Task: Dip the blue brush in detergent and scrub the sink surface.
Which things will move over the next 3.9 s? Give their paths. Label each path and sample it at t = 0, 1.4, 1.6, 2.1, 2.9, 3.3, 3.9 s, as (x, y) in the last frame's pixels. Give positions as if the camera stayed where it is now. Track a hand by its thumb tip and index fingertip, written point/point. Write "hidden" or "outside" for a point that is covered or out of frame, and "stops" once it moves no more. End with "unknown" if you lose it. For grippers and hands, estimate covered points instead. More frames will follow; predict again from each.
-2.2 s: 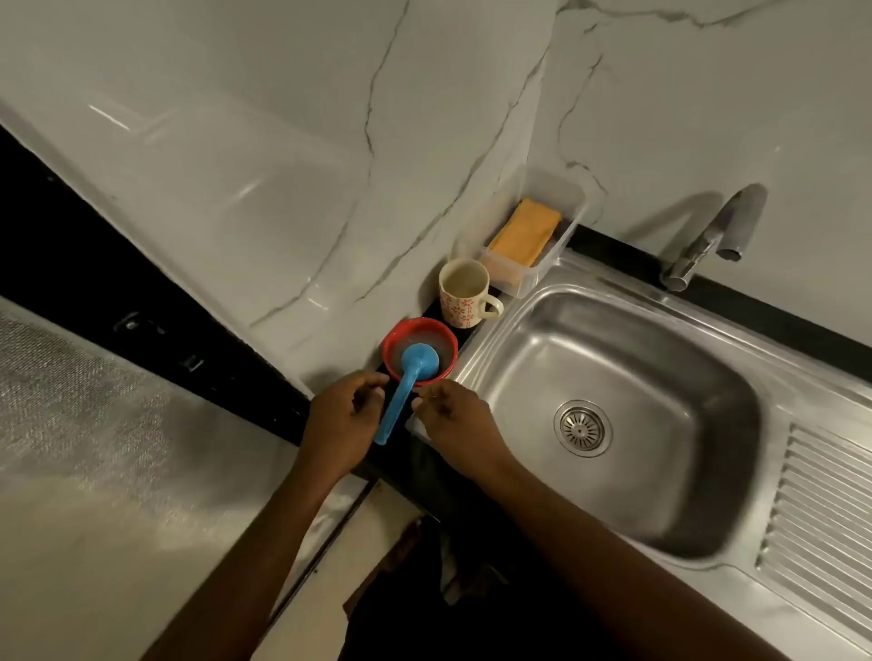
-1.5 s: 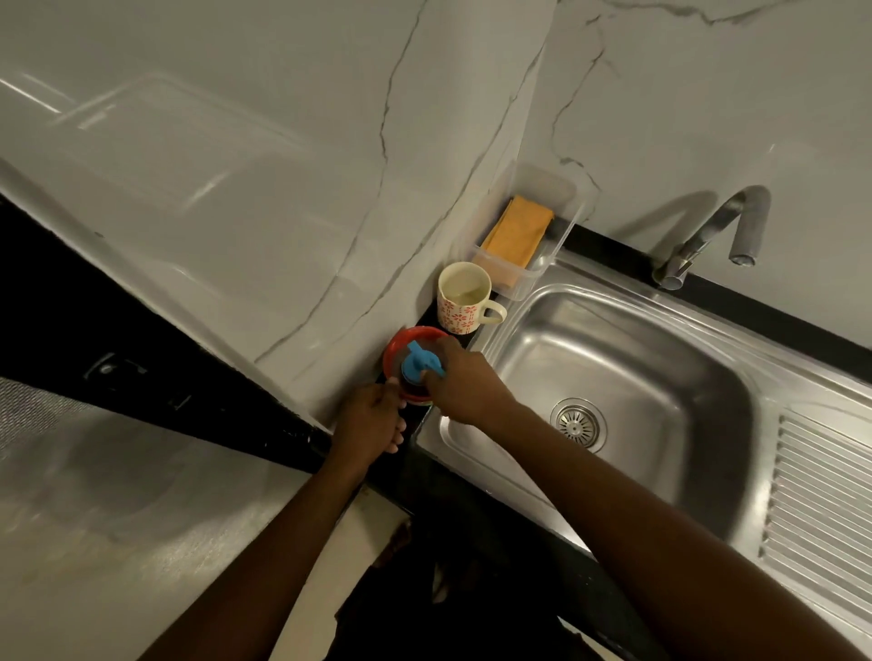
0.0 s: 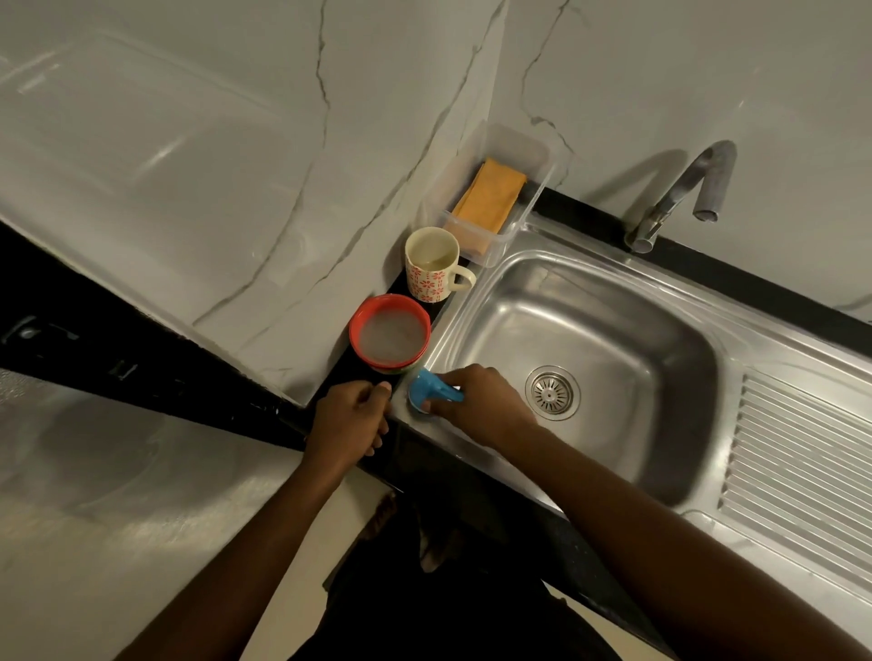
blue dish brush: (432, 390) (472, 405) (436, 399) (454, 413) (539, 455) (507, 452) (536, 469)
left hand: (384, 383)/(387, 414) (381, 384)/(382, 411) (394, 381)/(393, 409) (428, 384)/(427, 407) (448, 392)/(445, 414) (462, 400)/(459, 423) (475, 411)/(467, 435)
right hand: (426, 400)/(435, 378) (464, 416)/(480, 402) (429, 415)/(439, 400) (447, 426)/(454, 404) (530, 472)/(537, 452) (503, 464)/(514, 427) (522, 475)/(543, 444)

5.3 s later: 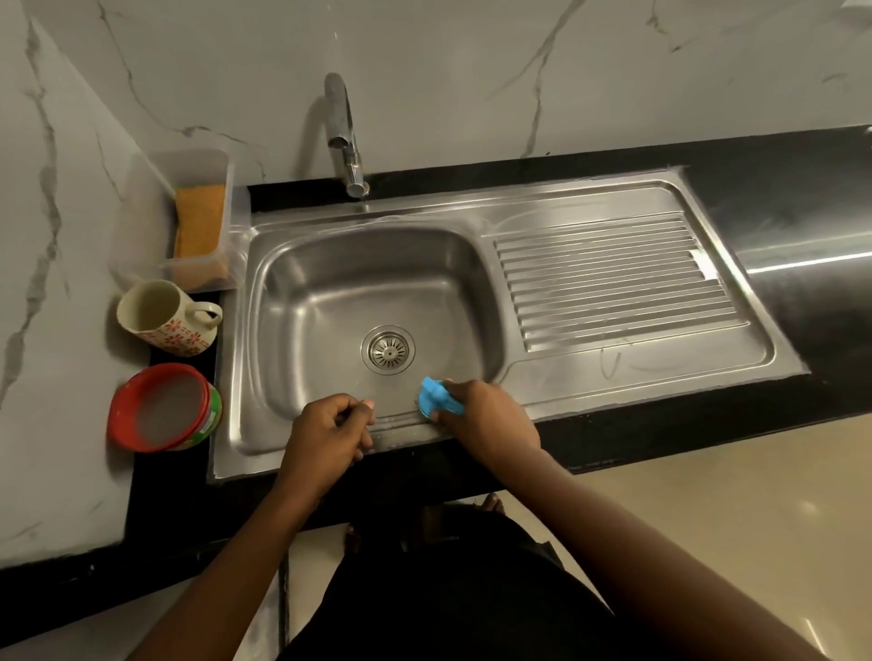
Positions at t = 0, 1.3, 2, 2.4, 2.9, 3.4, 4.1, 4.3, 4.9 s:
blue dish brush: (437, 397) (541, 383) (606, 378) (515, 385) (614, 348) (643, 339) (664, 344) (608, 342) (693, 343)
left hand: (368, 400)/(375, 424) (423, 376)/(425, 399) (442, 370)/(443, 392) (463, 373)/(464, 394) (477, 368)/(478, 390) (479, 364)/(481, 386) (516, 361)/(515, 382) (524, 360)/(522, 382) (542, 361)/(539, 382)
right hand: (432, 408)/(445, 376) (536, 397)/(554, 389) (601, 390)/(616, 381) (513, 395)/(524, 367) (609, 356)/(618, 348) (641, 349)/(655, 334) (663, 352)/(676, 339) (606, 347)/(614, 336) (690, 350)/(705, 338)

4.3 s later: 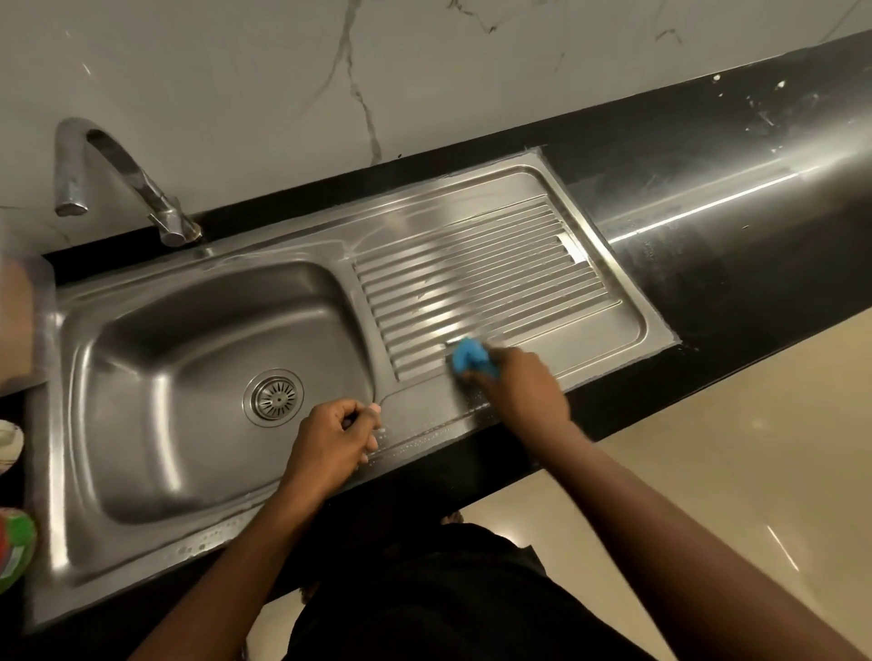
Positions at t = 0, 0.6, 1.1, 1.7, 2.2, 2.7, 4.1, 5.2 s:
blue dish brush: (471, 358) (559, 340) (598, 332) (530, 361) (503, 340) (634, 303) (666, 318) (638, 320)
left hand: (376, 403)/(379, 428) (397, 399)/(399, 422) (407, 391)/(411, 414) (426, 380)/(430, 403) (439, 377)/(442, 399) (452, 376)/(453, 399) (480, 375)/(481, 396) (459, 381)/(463, 401)
right hand: (466, 367)/(480, 349) (555, 350)/(572, 332) (593, 343)/(609, 323) (530, 370)/(541, 342) (497, 347)/(508, 333) (631, 313)/(645, 300) (659, 327)/(682, 309) (634, 328)/(654, 314)

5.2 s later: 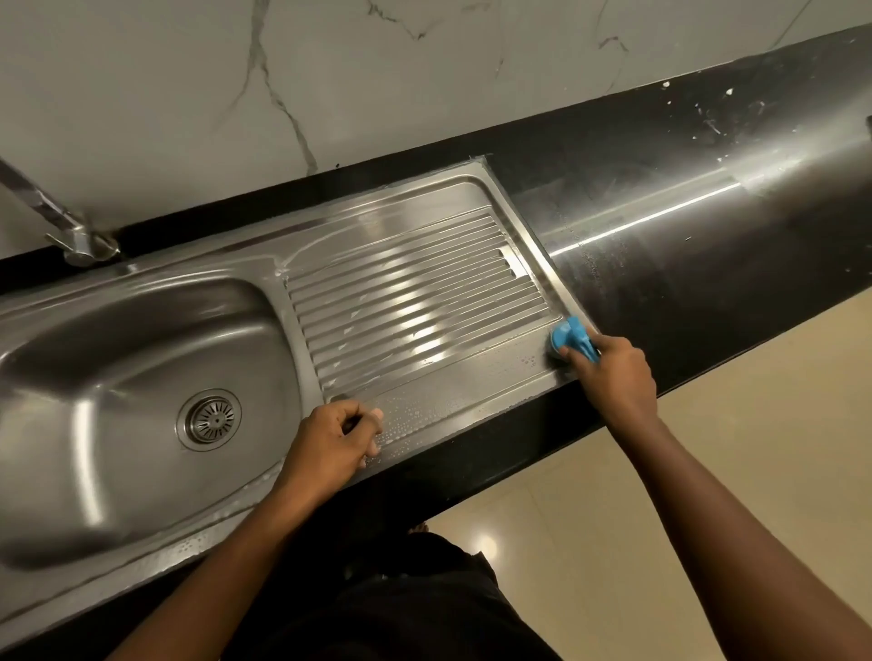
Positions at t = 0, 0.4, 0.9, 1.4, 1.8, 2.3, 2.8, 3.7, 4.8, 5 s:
blue dish brush: (572, 338) (484, 346) (259, 375) outside outside outside (15, 427) (352, 361) (354, 380) (459, 327)
left hand: (378, 410)/(381, 431) (336, 424)/(341, 444) (194, 465)/(199, 491) outside/(8, 606) outside outside (83, 501)/(88, 527) (239, 423)/(244, 447) (256, 422)/(260, 447) (264, 423)/(266, 448)
right hand: (567, 347)/(590, 332) (479, 358)/(494, 338) (254, 382)/(273, 397) outside outside outside (14, 446)/(18, 420) (352, 372)/(356, 341) (353, 392)/(359, 362) (457, 338)/(468, 326)

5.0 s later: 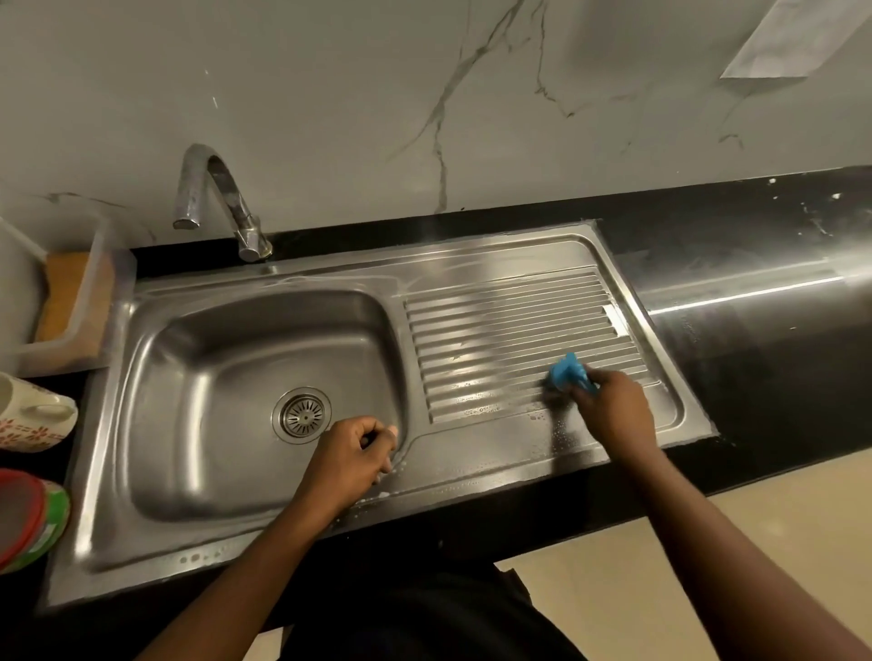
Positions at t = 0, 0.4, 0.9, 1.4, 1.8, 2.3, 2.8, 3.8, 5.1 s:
blue dish brush: (571, 373) (453, 397) (568, 361) (601, 360) (544, 376) (657, 358) (658, 361) (639, 333) (440, 364)
left hand: (393, 428)/(391, 452) (425, 418)/(424, 442) (450, 415)/(450, 437) (472, 410)/(474, 432) (477, 403)/(480, 424) (500, 395)/(503, 416) (505, 395)/(509, 416) (497, 390)/(502, 409) (414, 407)/(416, 430)
right hand: (569, 384)/(578, 374) (453, 405)/(462, 380) (569, 372)/(567, 374) (598, 369)/(605, 356) (544, 383)/(548, 365) (661, 368)/(672, 350) (660, 374)/(671, 357) (638, 340)/(648, 331) (444, 373)/(450, 344)

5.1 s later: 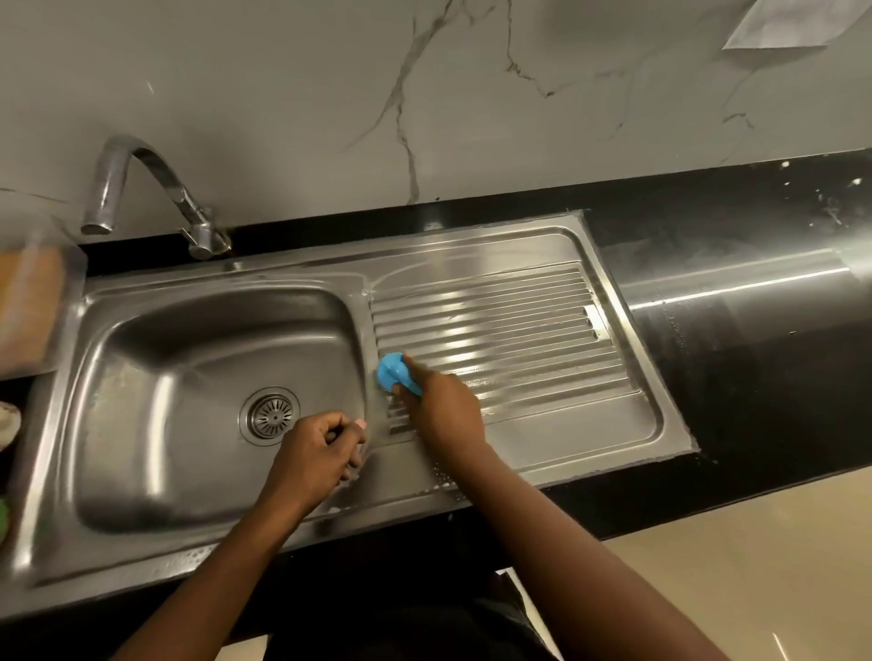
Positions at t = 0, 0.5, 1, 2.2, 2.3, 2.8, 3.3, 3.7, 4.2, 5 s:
blue dish brush: (396, 373) (439, 358) (500, 338) (358, 398) (399, 397) (576, 334) (588, 331) (472, 355) (489, 362) (446, 391)
left hand: (361, 422)/(362, 447) (354, 426)/(354, 452) (342, 427)/(344, 451) (345, 416)/(350, 438) (346, 417)/(348, 442) (385, 423)/(387, 446) (409, 414)/(411, 440) (417, 416)/(420, 438) (376, 426)/(380, 449) (306, 446)/(309, 470)
right hand: (400, 383)/(409, 350) (443, 374)/(445, 353) (497, 348)/(505, 336) (368, 407)/(366, 372) (410, 408)/(411, 370) (574, 348)/(575, 346) (592, 343)/(597, 335) (477, 365)/(483, 339) (489, 374)/(501, 346) (448, 404)/(459, 374)

